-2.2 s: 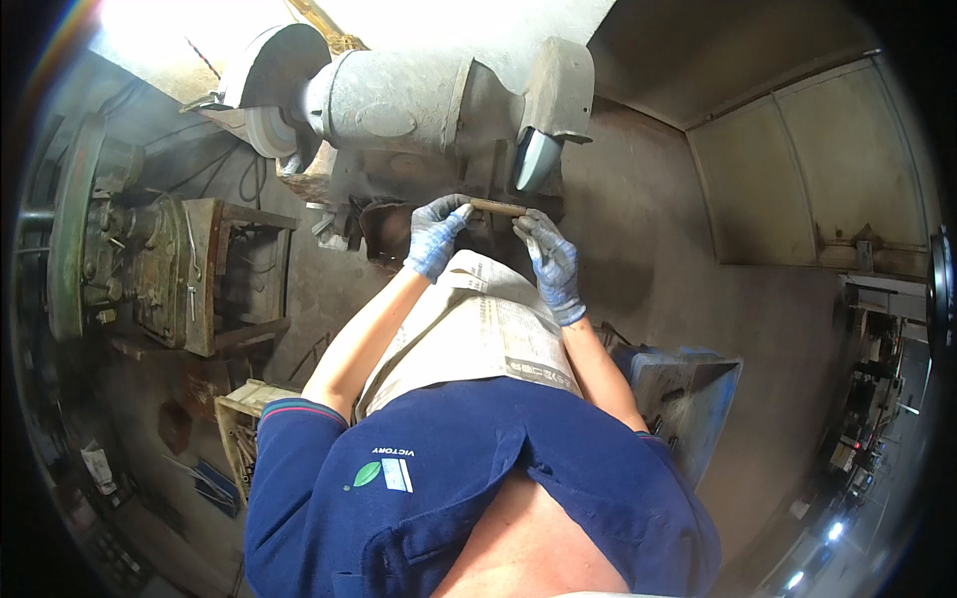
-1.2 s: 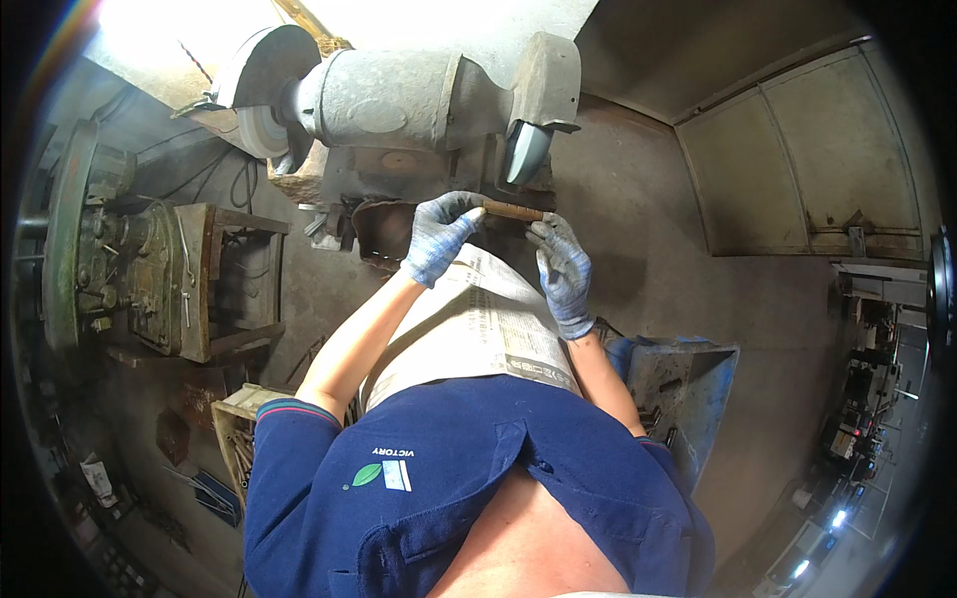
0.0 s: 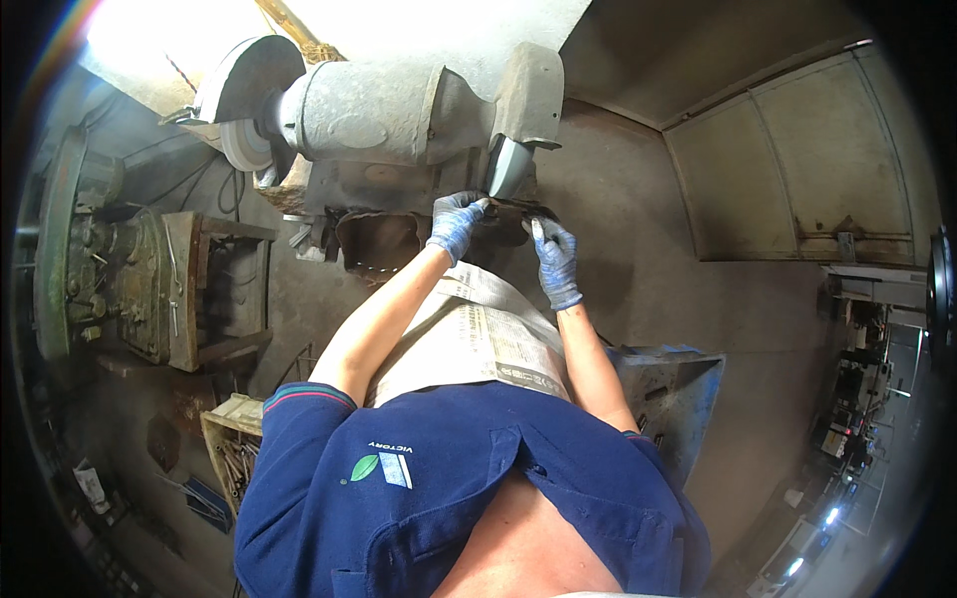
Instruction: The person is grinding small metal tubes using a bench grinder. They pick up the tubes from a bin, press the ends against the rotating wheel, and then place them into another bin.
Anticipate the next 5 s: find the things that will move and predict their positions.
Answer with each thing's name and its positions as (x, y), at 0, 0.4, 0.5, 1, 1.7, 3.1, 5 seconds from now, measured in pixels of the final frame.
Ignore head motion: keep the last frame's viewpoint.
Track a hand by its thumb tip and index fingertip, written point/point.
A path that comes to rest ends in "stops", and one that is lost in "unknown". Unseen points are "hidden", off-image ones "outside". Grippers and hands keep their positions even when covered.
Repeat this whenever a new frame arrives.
small rusty metal tube: (514, 205) (477, 199) (476, 211) (569, 299) hidden hidden hidden
left hand: (487, 200)/(491, 201) (453, 199)/(457, 197) (451, 215)/(454, 209) (501, 274)/(507, 262) (367, 255)/(370, 248) (259, 471)/(255, 465) (478, 211)/(480, 207)
right hand: (529, 224)/(527, 221) (498, 226)/(498, 213) (500, 249)/(501, 226) (574, 344)/(587, 323) (597, 323)/(594, 314) (497, 272)/(495, 276) (530, 241)/(525, 227)

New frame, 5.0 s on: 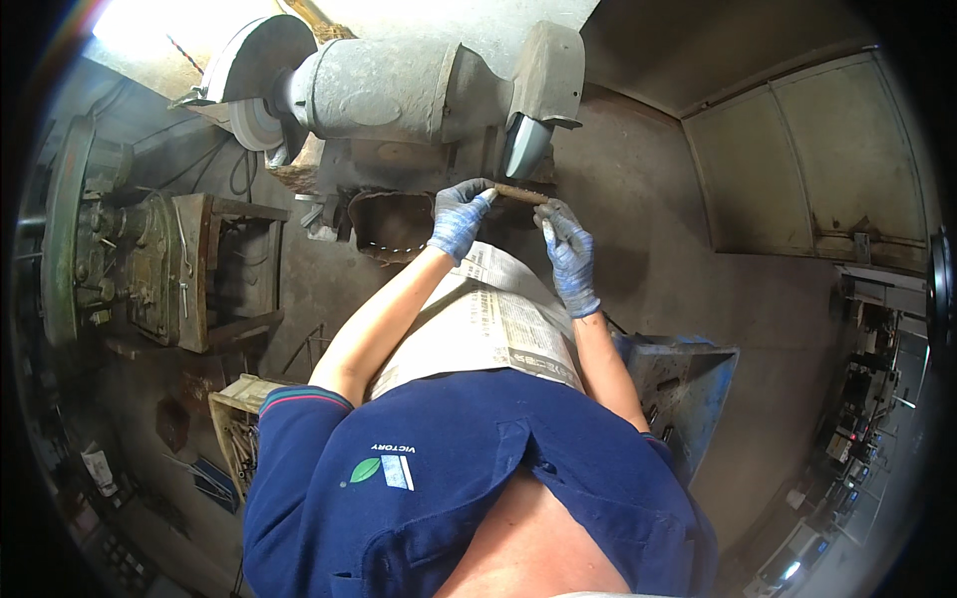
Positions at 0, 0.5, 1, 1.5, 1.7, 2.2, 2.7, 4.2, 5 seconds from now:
small rusty metal tube: (519, 193) (521, 186) (518, 186) (494, 178) (488, 180) (507, 231) (515, 210) (508, 183) (543, 247)
left hand: (493, 192)/(496, 188) (498, 182)/(502, 180) (493, 181)/(499, 181) (474, 174)/(477, 174) (464, 182)/(467, 179) (466, 217)/(472, 221) (486, 209)/(488, 203) (486, 179)/(489, 181) (506, 243)/(510, 227)
right hand: (547, 223)/(542, 209) (544, 209)/(541, 200) (544, 203)/(536, 201) (524, 197)/(517, 192) (519, 209)/(515, 195) (530, 294)/(539, 248) (543, 248)/(539, 227) (533, 203)/(528, 197) (544, 300)/(561, 270)

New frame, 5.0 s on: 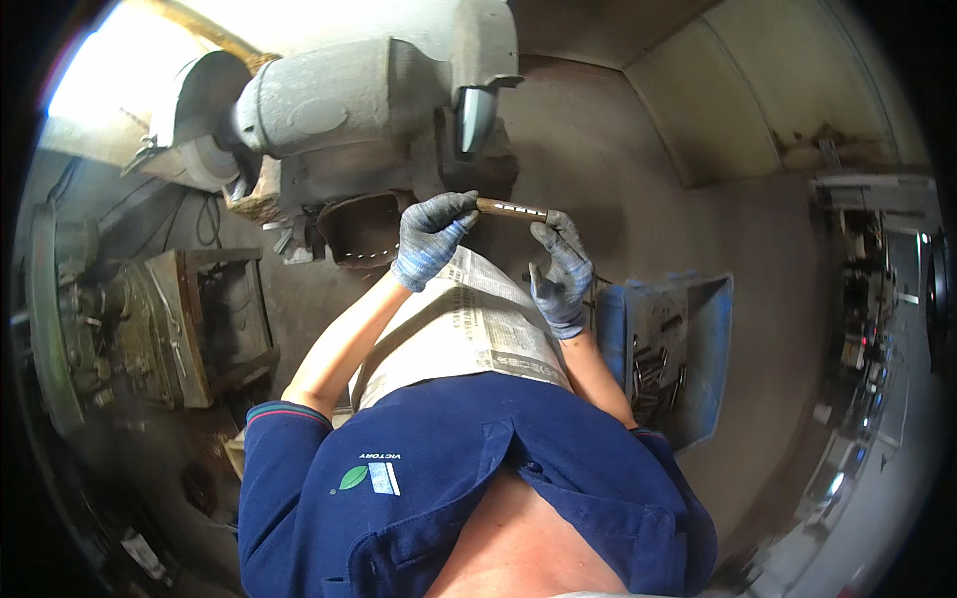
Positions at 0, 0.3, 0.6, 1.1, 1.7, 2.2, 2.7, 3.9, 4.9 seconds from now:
small rusty metal tube: (511, 209) (635, 292) hidden hidden hidden hidden hidden hidden hidden
small dark metal tube: hidden hidden hidden hidden hidden (318, 338) (433, 231) (478, 172) (470, 163)
left hand: (474, 215)/(475, 199) (456, 226)/(457, 216) (366, 263)/(365, 258) (295, 474)/(291, 470) (320, 473)/(312, 472) (297, 362)/(318, 348) (401, 236)/(430, 240) (455, 177)/(456, 173) (446, 165)/(449, 164)
right hand: (526, 259)/(535, 227) (634, 324)/(640, 310) (648, 308)/(651, 303) (511, 257)/(507, 246) (500, 259)/(493, 251) (428, 330)/(393, 310) (460, 262)/(453, 238) (511, 186)/(502, 177) (501, 174)/(490, 171)

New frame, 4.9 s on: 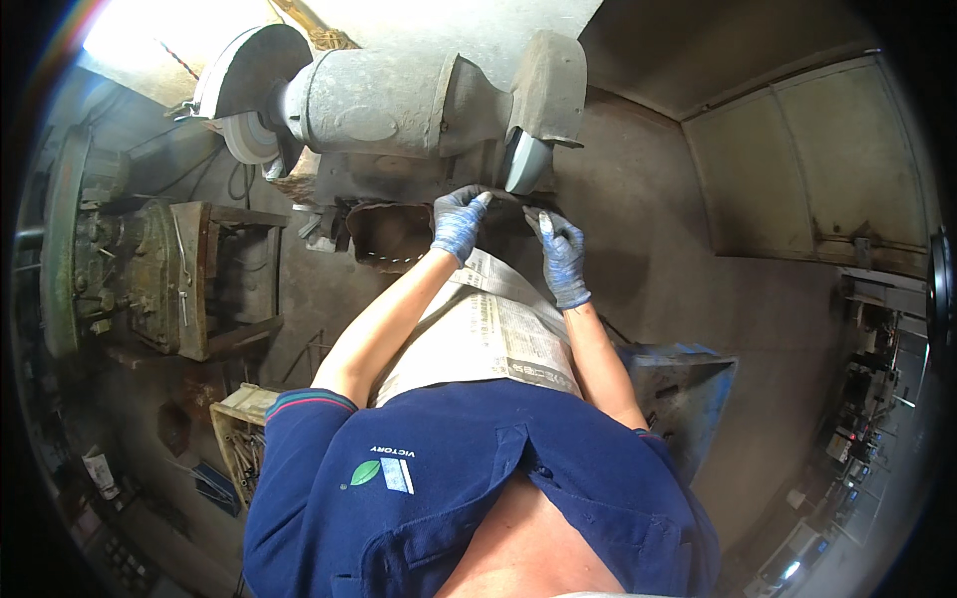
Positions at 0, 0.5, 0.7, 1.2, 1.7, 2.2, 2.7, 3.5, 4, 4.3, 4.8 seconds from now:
small dark metal tube: (513, 199) (490, 189) (487, 194) (505, 250) (511, 231) (515, 211) (506, 196) (504, 194) (499, 226) (529, 266) hidden
left hand: (489, 195)/(492, 194) (470, 189)/(474, 189) (463, 196)/(467, 193) (469, 240)/(474, 243) (481, 225)/(484, 222) (490, 211)/(491, 207) (488, 193)/(489, 195) (484, 185)/(485, 190) (468, 231)/(470, 220) (496, 262)/(499, 243) (357, 255)/(359, 249)
right hand: (540, 218)/(531, 211) (523, 210)/(513, 202) (520, 224)/(511, 211) (520, 312)/(535, 271) (540, 276)/(535, 248) (539, 244)/(539, 224) (529, 224)/(529, 211) (532, 214)/(524, 206) (525, 263)/(522, 246) (540, 316)/(550, 291) (652, 409)/(657, 410)

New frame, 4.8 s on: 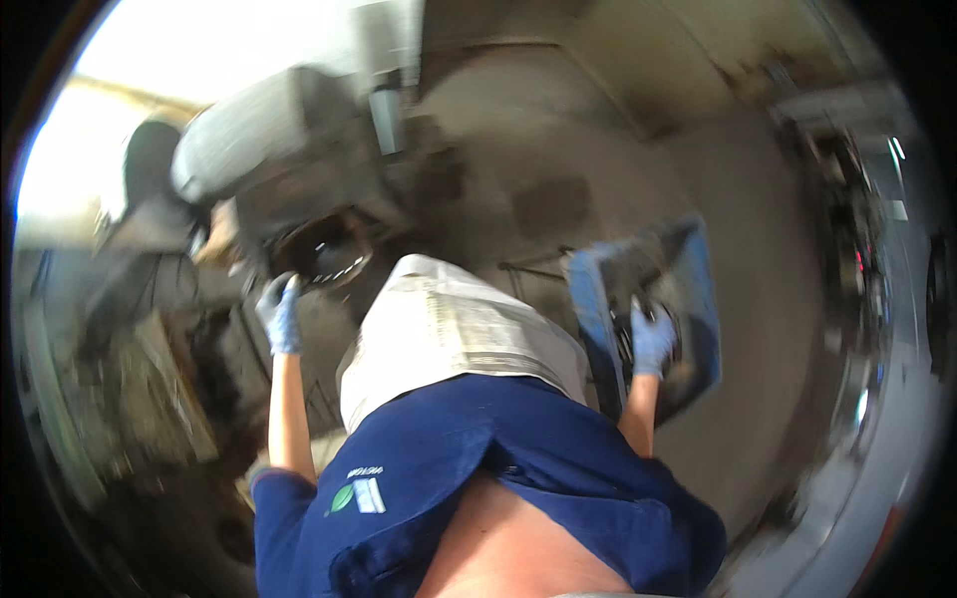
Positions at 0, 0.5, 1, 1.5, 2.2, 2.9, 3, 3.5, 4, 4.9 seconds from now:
small rusty metal tube: hidden hidden hidden (272, 387) (389, 226) (405, 190) (406, 179) (426, 158) (395, 164) (393, 182)
left hand: (297, 277)/(297, 271) (269, 455)/(267, 451) (326, 488)/(317, 482) (267, 410)/(264, 397) (369, 237)/(372, 221) (379, 201)/(381, 193) (380, 191)/(383, 185) (404, 162)/(407, 159) (380, 168)/(382, 166) (363, 195)/(366, 191)
right hand: (640, 298)/(648, 298) (472, 248)/(464, 244) (430, 248)/(424, 245) (408, 292)/(385, 276) (420, 247)/(413, 226) (442, 201)/(429, 191) (442, 191)/(430, 183) (458, 168)/(450, 159) (431, 171)/(423, 163) (432, 205)/(419, 186)

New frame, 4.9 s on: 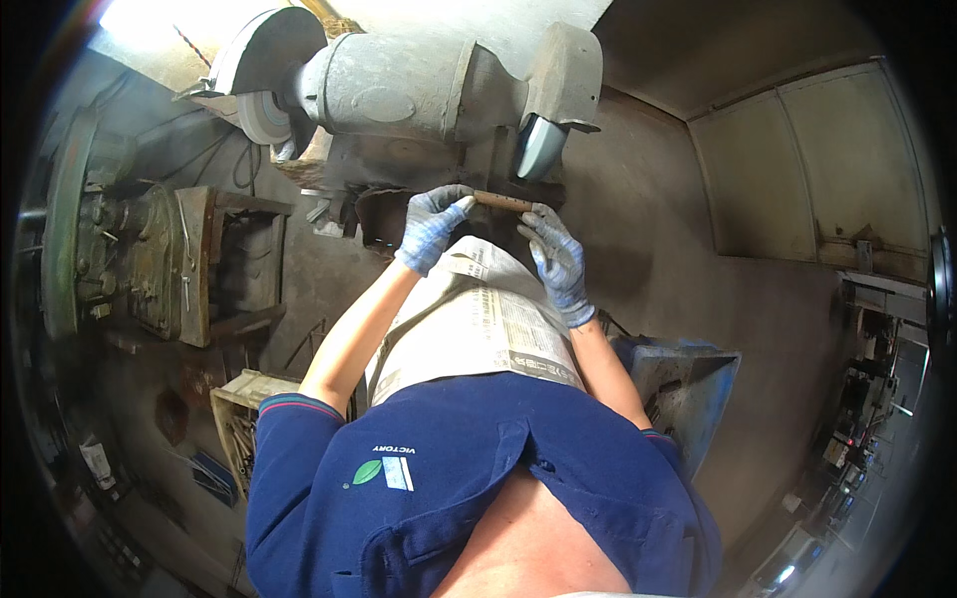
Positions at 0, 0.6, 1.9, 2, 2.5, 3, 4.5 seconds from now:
small rusty metal tube: (502, 202) (522, 209) (520, 186) (532, 191) (504, 179) (539, 241) hidden
left hand: (468, 199)/(473, 195) (492, 201)/(495, 198) (497, 176)/(500, 180) (509, 179)/(509, 183) (486, 173)/(488, 175) (503, 239)/(507, 228) (281, 435)/(276, 430)
right hand: (529, 242)/(525, 219) (549, 255)/(545, 227) (542, 206)/(537, 196) (555, 206)/(546, 211) (534, 200)/(525, 192) (549, 290)/(562, 260) (525, 296)/(521, 287)

